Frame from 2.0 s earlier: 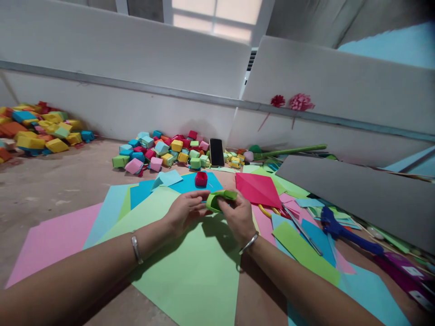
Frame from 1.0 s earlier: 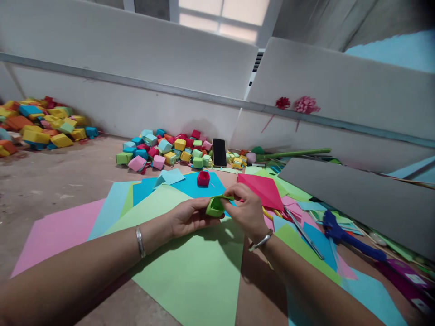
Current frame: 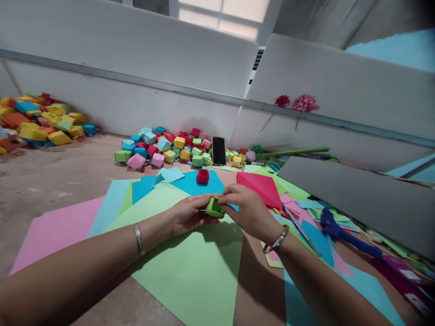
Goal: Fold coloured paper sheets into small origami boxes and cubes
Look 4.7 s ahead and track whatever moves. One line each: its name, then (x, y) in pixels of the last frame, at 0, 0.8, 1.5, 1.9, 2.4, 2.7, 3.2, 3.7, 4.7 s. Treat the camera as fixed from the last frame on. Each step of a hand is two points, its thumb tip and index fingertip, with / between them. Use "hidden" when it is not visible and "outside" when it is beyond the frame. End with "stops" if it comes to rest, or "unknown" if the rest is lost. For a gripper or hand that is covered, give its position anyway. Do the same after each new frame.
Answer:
small green origami box: (215, 207) (215, 213) (219, 218) (217, 214) (222, 200) (215, 188) stops
lime green paper strip: (296, 232) (296, 232) (296, 232) (296, 232) (296, 232) (296, 232) (296, 232) (304, 249) (194, 262)
left hand: (212, 196)/(219, 199) (216, 197)/(222, 208) (220, 204)/(222, 213) (217, 201)/(223, 211) (214, 204)/(227, 219) (222, 223)/(228, 228) (227, 234)/(231, 235) (229, 242)/(233, 238) (172, 295)/(184, 267)
right hand: (224, 204)/(219, 208) (222, 208)/(221, 210) (229, 209)/(228, 219) (225, 210)/(220, 214) (226, 197)/(226, 200) (215, 184)/(217, 179) (231, 169)/(232, 167) (321, 285)/(317, 273) (213, 283)/(213, 294)

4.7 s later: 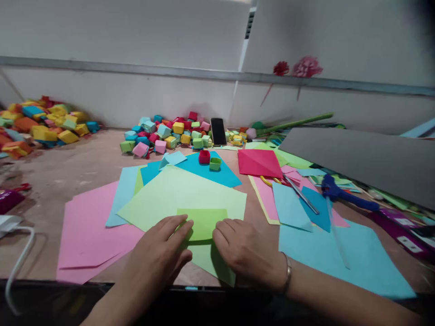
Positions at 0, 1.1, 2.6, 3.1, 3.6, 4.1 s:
left hand: (186, 248)/(194, 228) (188, 226)/(184, 233) (186, 227)/(182, 237) (194, 231)/(204, 229) (177, 250)/(190, 240) (185, 241)/(182, 248)
right hand: (218, 236)/(220, 245) (220, 228)/(219, 220) (219, 226)/(228, 232) (223, 225)/(226, 229) (238, 242)/(238, 248) (226, 232)/(229, 239)

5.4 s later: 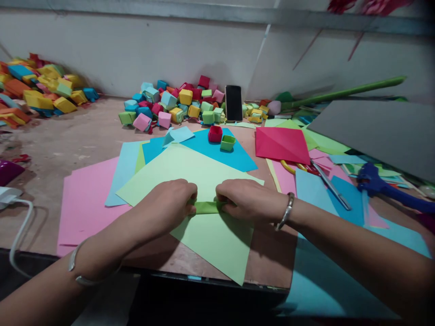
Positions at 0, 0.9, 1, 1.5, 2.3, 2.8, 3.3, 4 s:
lime green paper strip: (206, 207) (216, 227) (216, 229) (213, 232) (222, 231) (221, 232) (224, 230) (226, 230)
left hand: (190, 206)/(191, 207) (203, 229)/(209, 223) (204, 233)/(207, 227) (200, 241)/(203, 233) (195, 244)/(205, 233) (197, 240)/(199, 240) (192, 244)/(204, 248) (200, 248)/(220, 232)
right hand: (229, 204)/(224, 206) (233, 220)/(232, 226) (233, 227)/(233, 231) (235, 234)/(220, 219) (247, 237)/(246, 239) (247, 233)/(252, 243) (247, 238)/(250, 242) (250, 234)/(241, 228)

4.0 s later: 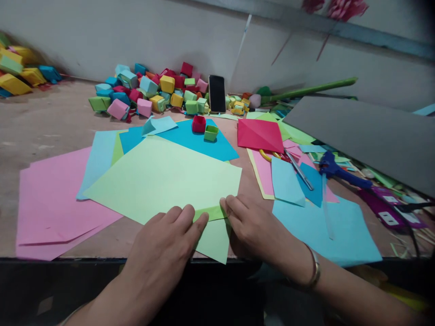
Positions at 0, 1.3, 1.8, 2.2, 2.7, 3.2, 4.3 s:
lime green paper strip: (210, 214) (209, 213) (205, 211) (201, 211) (202, 214) (210, 217) (218, 256)
left hand: (185, 232)/(204, 216) (194, 222)/(189, 229) (183, 219)/(188, 228) (182, 214)/(182, 225) (178, 220)/(184, 227) (188, 221)/(191, 225) (199, 260)/(198, 263)
right hand: (232, 215)/(224, 211) (229, 217)/(229, 226) (220, 208)/(225, 220) (218, 203)/(221, 210) (218, 207)/(221, 214) (226, 215)/(211, 210) (234, 260)/(247, 266)

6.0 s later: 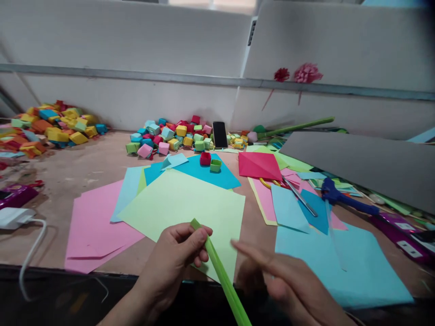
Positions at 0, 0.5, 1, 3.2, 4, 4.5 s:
lime green paper strip: (222, 274) (233, 269) (223, 257) hidden (202, 217) (199, 216)
slim metal craft knife: (300, 197) (300, 197) (300, 197) (294, 189) (249, 229) (247, 225)
left hand: (211, 227)/(211, 235) (225, 241)/(223, 248) (219, 240)/(220, 239) unknown
right hand: (253, 285)/(224, 261) (236, 270)/(231, 278) (234, 262)/(235, 270) (299, 195)/(300, 198) (264, 237)/(249, 237) (262, 234)/(249, 236)

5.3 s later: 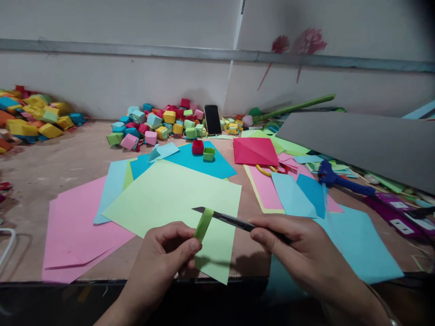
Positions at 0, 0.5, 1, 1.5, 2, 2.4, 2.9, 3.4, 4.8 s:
lime green paper strip: (202, 227) (195, 214) (222, 233) (220, 246) (219, 236) (224, 244) (222, 240) (223, 245) (215, 227)
slim metal craft knife: (238, 223) (274, 194) (290, 203) (290, 203) (290, 203) (290, 203) (290, 203) (290, 203) (224, 238)
left hand: (205, 238)/(198, 245) (190, 225)/(191, 226) (206, 242)/(216, 238) (214, 256)/(217, 261) (209, 240)/(215, 245) (220, 251)/(223, 266) (220, 246)/(221, 261) (227, 250)/(222, 263) (212, 229)/(216, 244)
right hand: (252, 228)/(243, 234) (284, 202)/(281, 210) (235, 232)/(227, 226) (234, 227)/(233, 238) (227, 231)/(225, 229) (224, 233)/(225, 242) (218, 239)/(220, 237) (220, 244)/(227, 240) (230, 238)/(213, 222)

